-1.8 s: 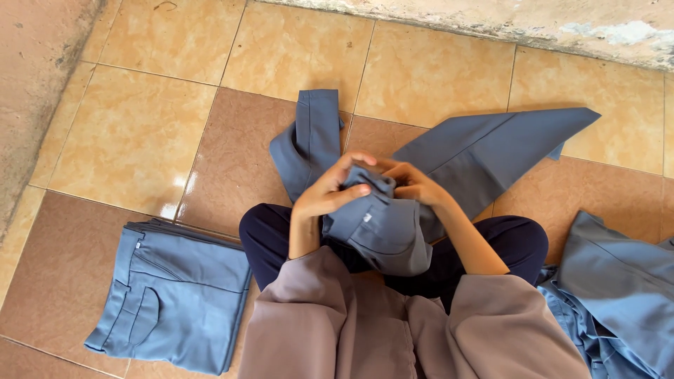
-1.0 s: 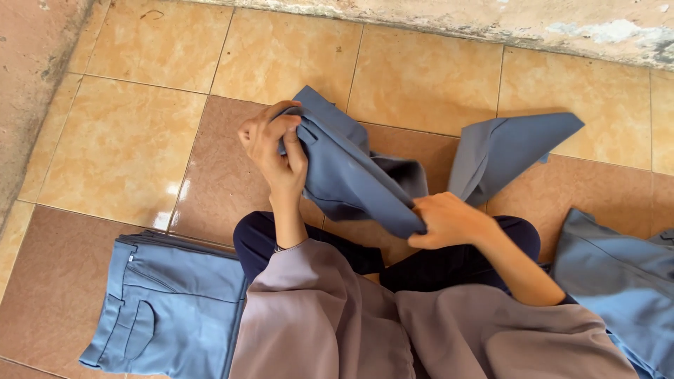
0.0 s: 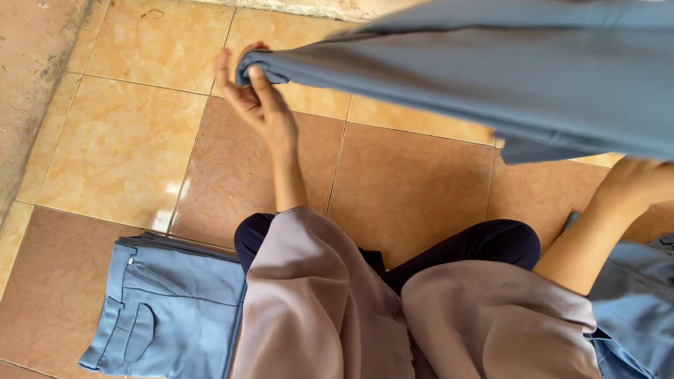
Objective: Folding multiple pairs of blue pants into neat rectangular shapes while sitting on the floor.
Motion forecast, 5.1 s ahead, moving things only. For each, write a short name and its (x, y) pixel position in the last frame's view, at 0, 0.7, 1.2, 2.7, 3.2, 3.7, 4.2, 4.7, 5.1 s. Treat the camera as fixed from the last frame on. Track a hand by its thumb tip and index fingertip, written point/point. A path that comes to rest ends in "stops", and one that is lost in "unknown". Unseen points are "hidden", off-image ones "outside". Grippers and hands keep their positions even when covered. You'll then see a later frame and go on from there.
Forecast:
blue pants: (484, 79) (412, 148) (375, 141) (325, 147) (320, 148) (324, 148) (346, 150) (323, 147) (314, 147)
left hand: (258, 68)/(225, 49) (362, 198)/(354, 166) (289, 174)/(280, 162) (320, 185)/(306, 169) (322, 188)/(307, 170) (327, 189)/(313, 169) (349, 197)/(337, 172) (407, 176)/(404, 174) (376, 174)/(374, 166)
right hand: (666, 139)/(644, 160) (434, 195)/(430, 189) (455, 189)/(459, 187) (488, 126)/(497, 122) (475, 169)/(490, 166) (486, 181)/(501, 185) (516, 164)/(525, 165) (418, 180)/(427, 178) (422, 175)/(426, 173)

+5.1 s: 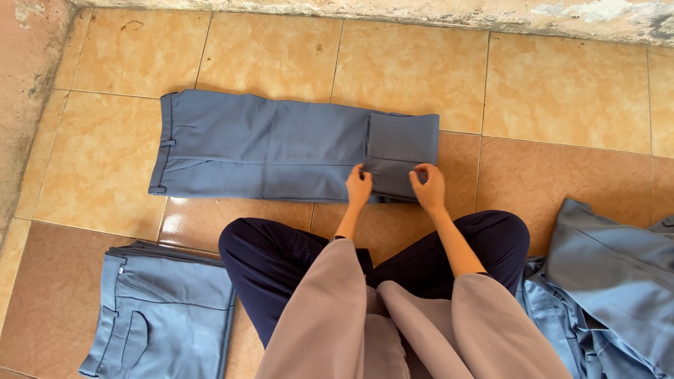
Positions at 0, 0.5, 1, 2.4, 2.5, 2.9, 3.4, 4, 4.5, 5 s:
blue pants: (300, 149) (297, 150) (334, 155) (376, 163) (372, 164) (356, 164) (340, 164) (389, 169) (380, 175) (379, 181)
left hand: (365, 173)/(364, 165) (343, 183)/(334, 174) (376, 189)/(371, 177) (395, 216)/(393, 193) (395, 209)/(392, 192) (405, 178)/(398, 169) (309, 179)/(305, 169) (365, 181)/(358, 182) (323, 189)/(318, 185) (315, 197)/(312, 195)
right hand: (411, 172)/(416, 170) (414, 178)/(422, 172) (452, 175)/(467, 175) (488, 168)/(487, 159) (464, 166)/(469, 161) (402, 190)/(412, 175) (398, 186)/(412, 181) (457, 181)/(463, 178) (438, 178)/(449, 176) (421, 179)/(432, 180)

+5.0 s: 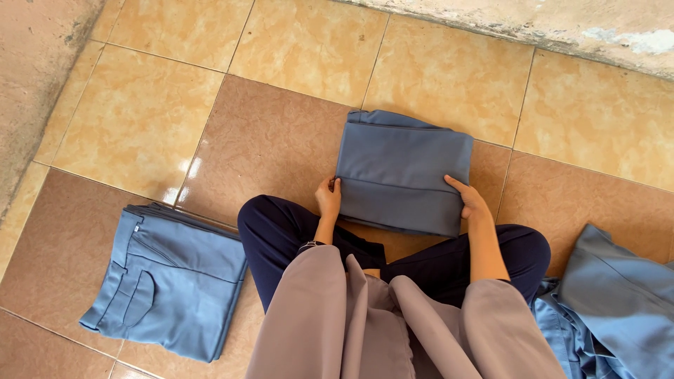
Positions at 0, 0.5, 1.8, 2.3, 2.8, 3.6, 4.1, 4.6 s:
blue pants: (403, 174) (473, 62) (411, 165) (413, 168) (414, 172) (186, 238) (203, 295) (176, 303)
left hand: (338, 180)/(335, 178) (339, 181)/(340, 179) (393, 186)/(383, 164) (363, 165)/(347, 164) (379, 166)/(370, 168) (159, 290)/(155, 291) (211, 327)/(211, 340) (199, 301)/(162, 321)
right hand: (445, 178)/(454, 181) (476, 111)/(459, 89) (415, 181)/(433, 162) (453, 181)/(471, 183) (455, 174)/(462, 177) (235, 188)/(254, 176) (250, 251)/(244, 240) (205, 300)/(192, 279)

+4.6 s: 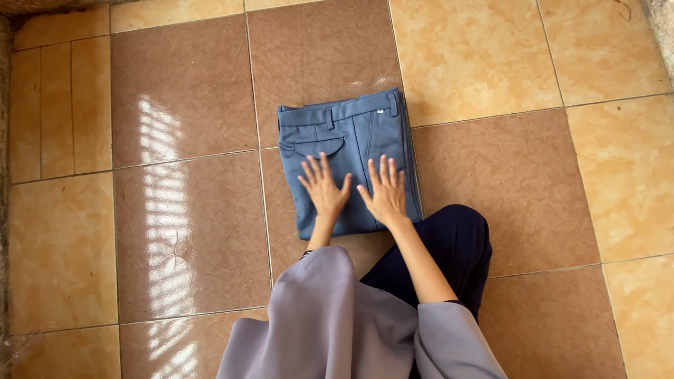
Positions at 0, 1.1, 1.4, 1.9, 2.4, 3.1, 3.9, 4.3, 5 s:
left hand: (350, 176)/(322, 152) (401, 173)/(391, 153) (482, 177)/(478, 154) (598, 281)/(603, 257) outside outside outside outside (509, 278)/(520, 272)
right hand: (360, 186)/(371, 162) (407, 185)/(417, 157) (483, 192)/(505, 169) (594, 296)/(629, 293) outside outside outside outside (549, 346)/(564, 333)

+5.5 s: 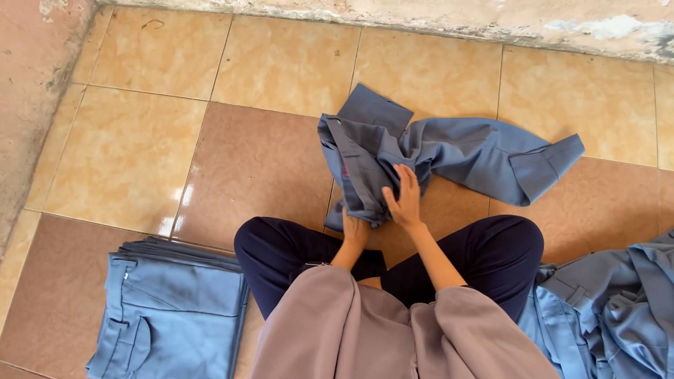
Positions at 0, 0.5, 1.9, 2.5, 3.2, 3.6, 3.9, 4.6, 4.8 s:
blue pants: (416, 158) (411, 168) (418, 185) (398, 178) (396, 175) (382, 181) (327, 174) (341, 195) (342, 193)
left hand: (367, 211)/(367, 198) (376, 221)/(352, 210) (322, 173)/(332, 157) (405, 193)/(374, 158) (345, 168)/(374, 162) (277, 149)/(297, 143) (191, 133)/(206, 142) (244, 136)/(253, 152) (240, 138)/(251, 151)
right hand: (383, 189)/(394, 166) (423, 186)/(428, 160) (469, 172)/(463, 165) (387, 165)/(394, 146) (387, 202)/(398, 193) (399, 197)/(419, 191) (421, 205)/(420, 202) (350, 217)/(348, 204) (363, 236)/(371, 215)

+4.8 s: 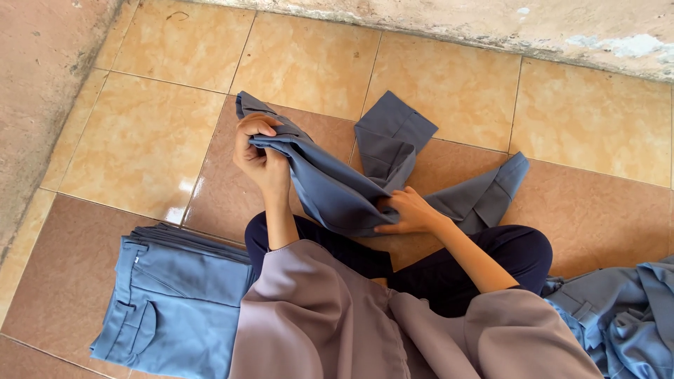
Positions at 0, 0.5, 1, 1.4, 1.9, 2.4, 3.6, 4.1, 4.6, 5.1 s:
blue pants: (358, 189) (383, 164) (408, 94) (406, 148) (382, 145) (358, 152) (335, 151) (337, 153) (334, 155) (331, 154)
left hand: (266, 127)/(277, 139) (264, 111)/(265, 109) (229, 116)/(228, 126) (350, 189)/(340, 160) (321, 180)/(321, 162) (360, 194)/(348, 167) (334, 197)/(339, 172) (346, 199)/(343, 175) (349, 200)/(349, 177) (351, 195)/(350, 177)
right hand: (376, 233)/(385, 213) (468, 162)/(474, 165) (494, 164)/(498, 168) (448, 192)/(447, 188) (456, 191)/(461, 185) (441, 192)/(440, 172) (484, 176)/(495, 172) (400, 177)/(407, 152) (457, 190)/(473, 184) (485, 194)/(498, 201)

